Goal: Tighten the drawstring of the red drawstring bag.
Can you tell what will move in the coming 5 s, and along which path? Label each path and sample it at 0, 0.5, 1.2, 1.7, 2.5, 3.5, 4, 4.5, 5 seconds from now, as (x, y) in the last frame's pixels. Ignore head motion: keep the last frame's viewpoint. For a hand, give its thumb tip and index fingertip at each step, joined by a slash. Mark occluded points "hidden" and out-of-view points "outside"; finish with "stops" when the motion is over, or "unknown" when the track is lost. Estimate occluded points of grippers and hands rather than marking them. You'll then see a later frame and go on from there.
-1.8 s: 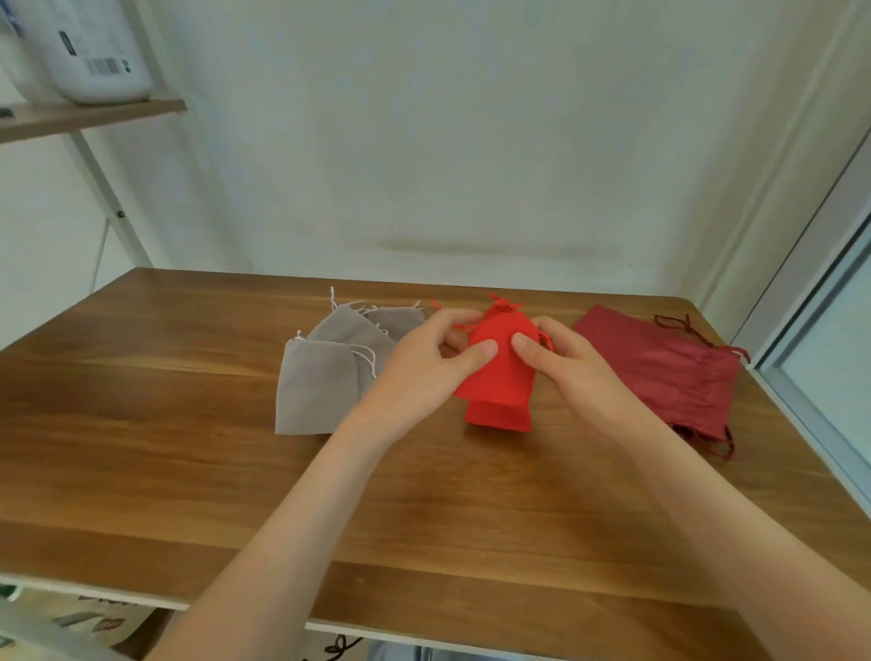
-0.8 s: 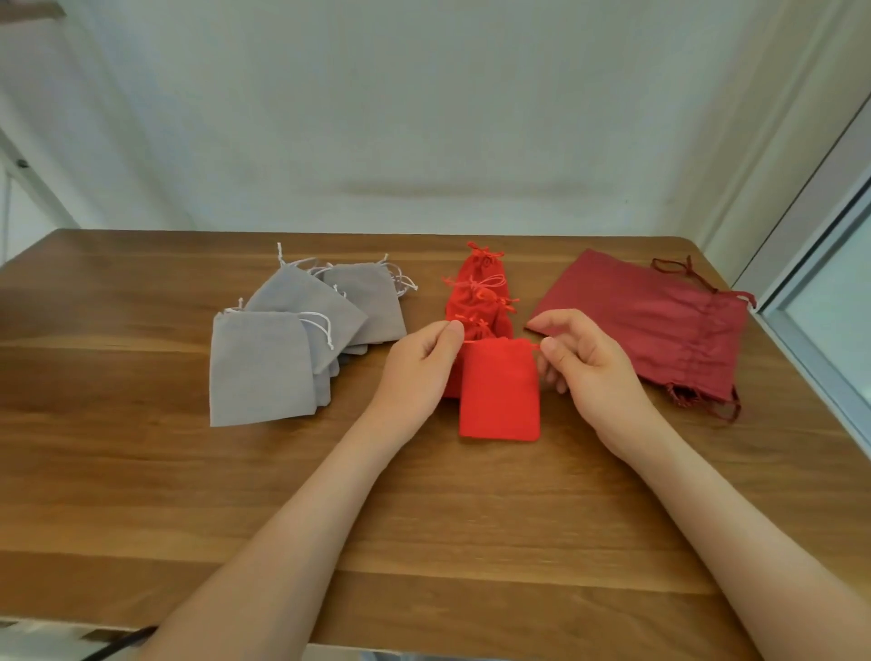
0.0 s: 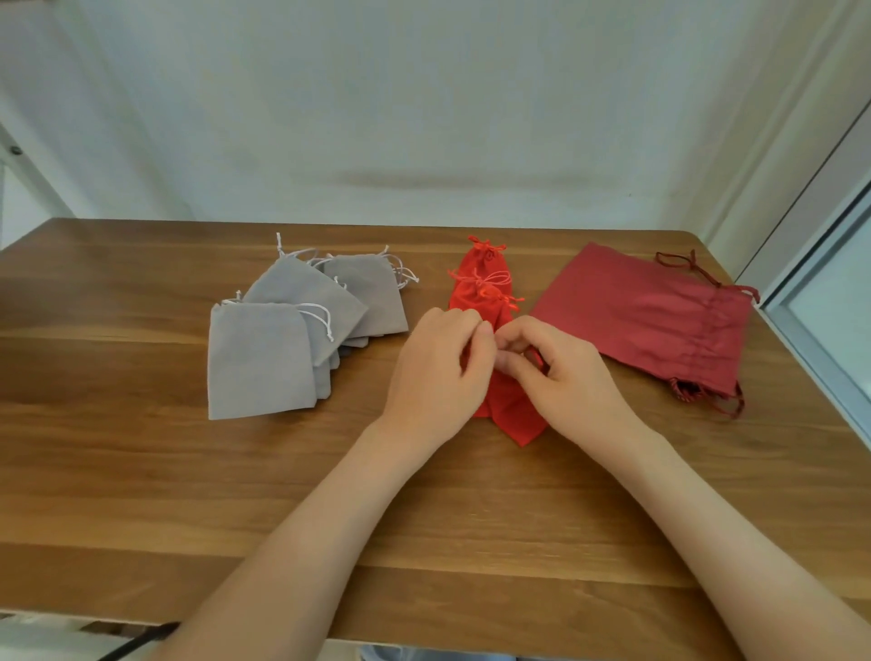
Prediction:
small red drawstring bag: (519, 403) (532, 407) (545, 404) (532, 404) (525, 412) (508, 391) (505, 409) (507, 407) (508, 415)
left hand: (482, 319)/(474, 355) (488, 318)/(501, 332) (513, 335)/(534, 342) (524, 349)/(525, 355) (508, 348)/(510, 338) (502, 326)/(526, 326) (497, 331)/(486, 314) (490, 335)/(507, 338) (494, 338)/(507, 341)
right hand: (491, 358)/(486, 352) (500, 337)/(503, 342) (522, 334)/(517, 336) (519, 331)/(530, 294) (528, 337)/(523, 337) (511, 341)/(509, 350) (526, 337)/(546, 370) (509, 354)/(497, 354) (505, 356)/(512, 323)

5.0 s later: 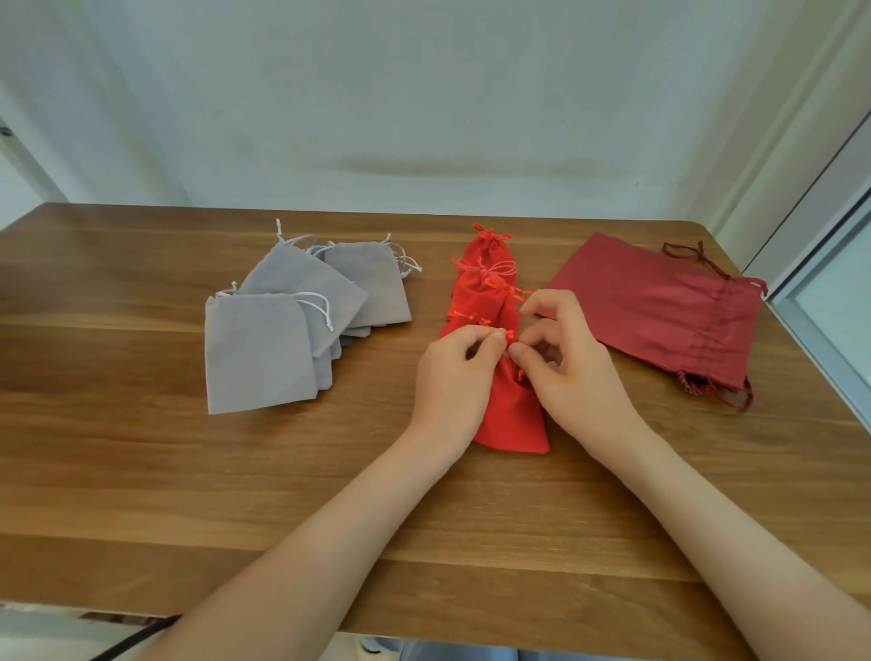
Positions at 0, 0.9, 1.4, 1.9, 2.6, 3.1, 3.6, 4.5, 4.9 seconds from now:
small red drawstring bag: (513, 408) (525, 409) (505, 403) (509, 399) (508, 442) (497, 427) (517, 425) (502, 402) (503, 401)
left hand: (499, 329)/(513, 332) (510, 337)/(520, 347) (501, 326)/(511, 327) (511, 320)/(528, 320) (508, 375)/(505, 373) (495, 363)/(498, 356) (511, 348)/(508, 353) (508, 321)/(481, 318) (503, 320)/(498, 319)
right hand: (511, 347)/(519, 313) (528, 346)/(519, 344) (504, 352)/(495, 352) (506, 339)/(503, 347) (510, 373)/(506, 379) (513, 367)/(506, 371) (519, 346)/(511, 364) (518, 334)/(514, 341) (518, 333)/(513, 341)

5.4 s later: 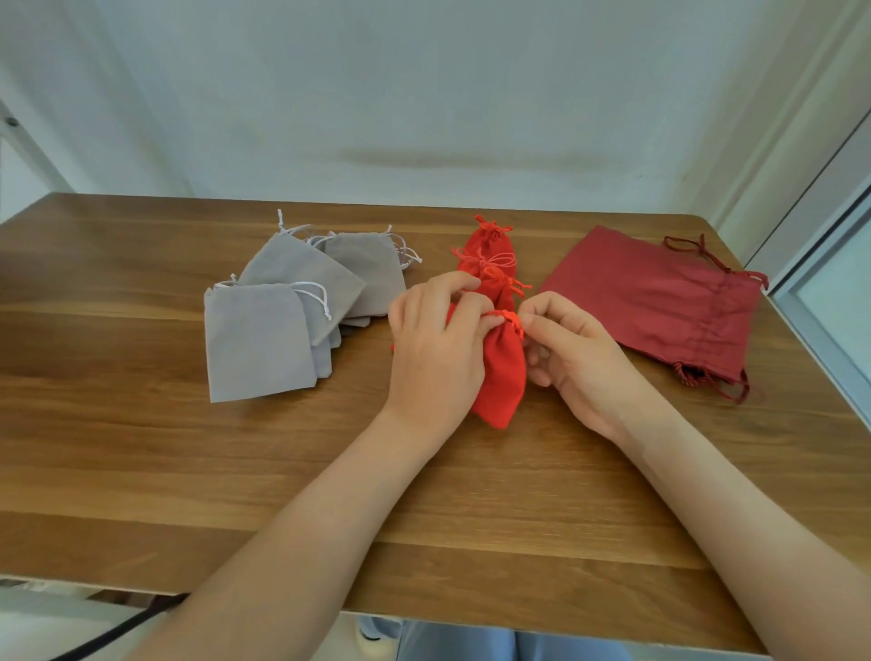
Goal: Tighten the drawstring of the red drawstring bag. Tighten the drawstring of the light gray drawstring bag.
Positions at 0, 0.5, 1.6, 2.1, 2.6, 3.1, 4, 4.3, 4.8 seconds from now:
small red drawstring bag: (501, 373) (509, 361) (521, 367) (514, 369) stops
light gray drawstring bag: (259, 341) (259, 341) (259, 341) (259, 341) (273, 347) (369, 325) (440, 316) (418, 320) (440, 343)
pile of light gray drawstring bags: (327, 285) (327, 285) (327, 285) (327, 285) (327, 285) (327, 285) (261, 297) (200, 294) (205, 297)
left hand: (490, 305)/(481, 310) (472, 314)/(445, 300) (451, 329)/(477, 290) (302, 307)/(314, 272) (229, 309)/(209, 306) (336, 252)/(335, 239) (369, 298)/(379, 281) (303, 294)/(325, 288) (410, 271)/(423, 315)
right hand: (517, 318)/(520, 326) (539, 317)/(536, 323) (488, 352)/(507, 304) (410, 333)/(399, 294) (355, 344)/(328, 313) (367, 281)/(359, 240) (442, 279)/(434, 272) (415, 282)/(414, 266) (448, 289)/(438, 297)

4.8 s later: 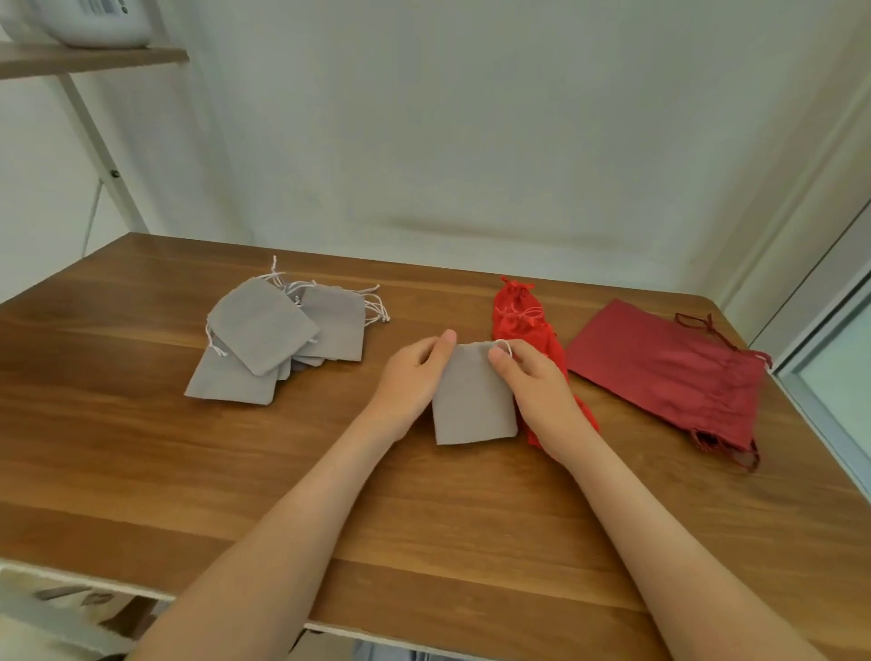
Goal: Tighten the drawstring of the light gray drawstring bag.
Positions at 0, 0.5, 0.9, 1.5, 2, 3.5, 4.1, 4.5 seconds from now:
light gray drawstring bag: (474, 393) (453, 393) (470, 376) (483, 376) (478, 439) (484, 436) (481, 436) (470, 420)
left hand: (458, 327)/(463, 366) (429, 318)/(428, 354) (407, 312)/(398, 351) (441, 345)/(420, 368) (449, 338)/(436, 370) (446, 339)/(458, 364) (464, 342)/(485, 365) (467, 352)/(471, 365)
right hand: (490, 345)/(479, 352) (506, 341)/(488, 342) (541, 324)/(522, 322) (448, 370)/(451, 360) (452, 369)/(449, 384) (467, 363)/(445, 336) (462, 364)/(462, 360) (484, 353)/(470, 341)

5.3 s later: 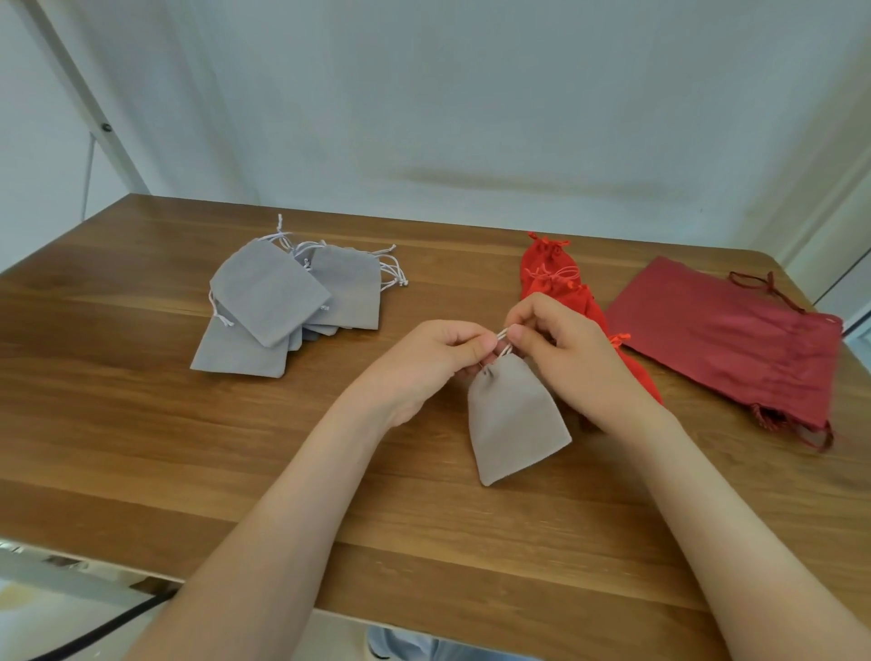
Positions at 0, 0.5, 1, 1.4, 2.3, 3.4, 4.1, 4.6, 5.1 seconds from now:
light gray drawstring bag: (514, 417) (529, 415) (525, 424) (537, 428) (491, 403) (490, 390) (505, 406) stops
left hand: (493, 341)/(514, 355) (506, 347)/(526, 366) (521, 351)/(507, 381) (514, 355)/(527, 373) (497, 341)/(513, 364) (476, 309)/(491, 321) (491, 321)/(484, 310) (489, 325)/(512, 327) (494, 323)/(494, 320)
right hand: (508, 328)/(501, 333) (511, 322)/(503, 329) (505, 329)/(499, 337) (509, 346)/(501, 343) (488, 323)/(497, 336) (460, 362)/(493, 365) (529, 304)/(530, 337) (503, 338)/(492, 337) (502, 336)/(498, 318)

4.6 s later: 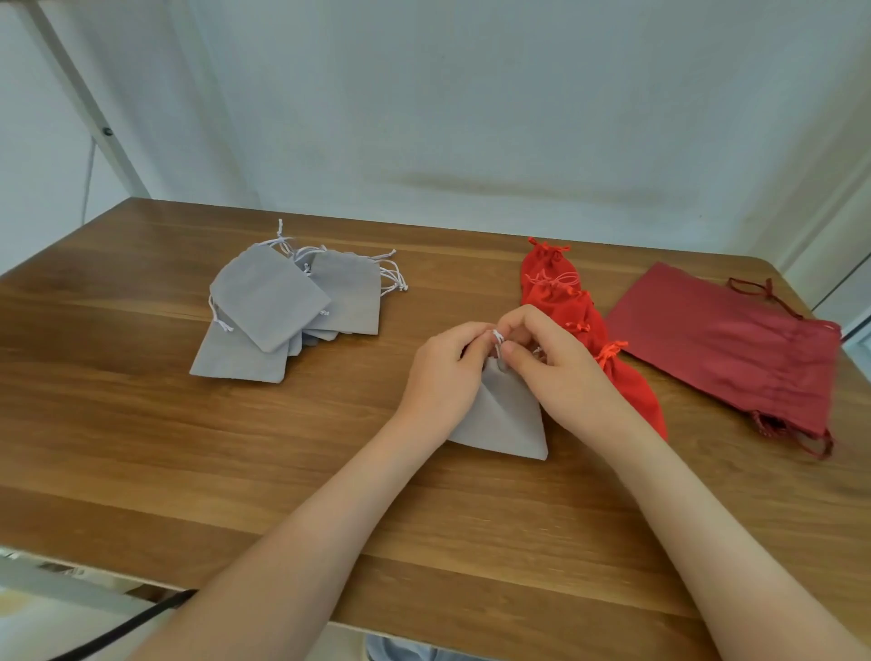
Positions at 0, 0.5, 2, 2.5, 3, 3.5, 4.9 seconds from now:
left hand: (489, 332)/(512, 334) (494, 330)/(495, 326) (497, 325)/(496, 331) (512, 343)/(525, 338) (496, 323)/(502, 332) (492, 325)/(509, 328) (493, 339)/(496, 360)
right hand: (504, 345)/(492, 343) (502, 342)/(498, 325) (516, 332)/(510, 337) (520, 334)/(513, 336) (507, 344)/(511, 352) (497, 348)/(485, 362) (510, 343)/(485, 350)

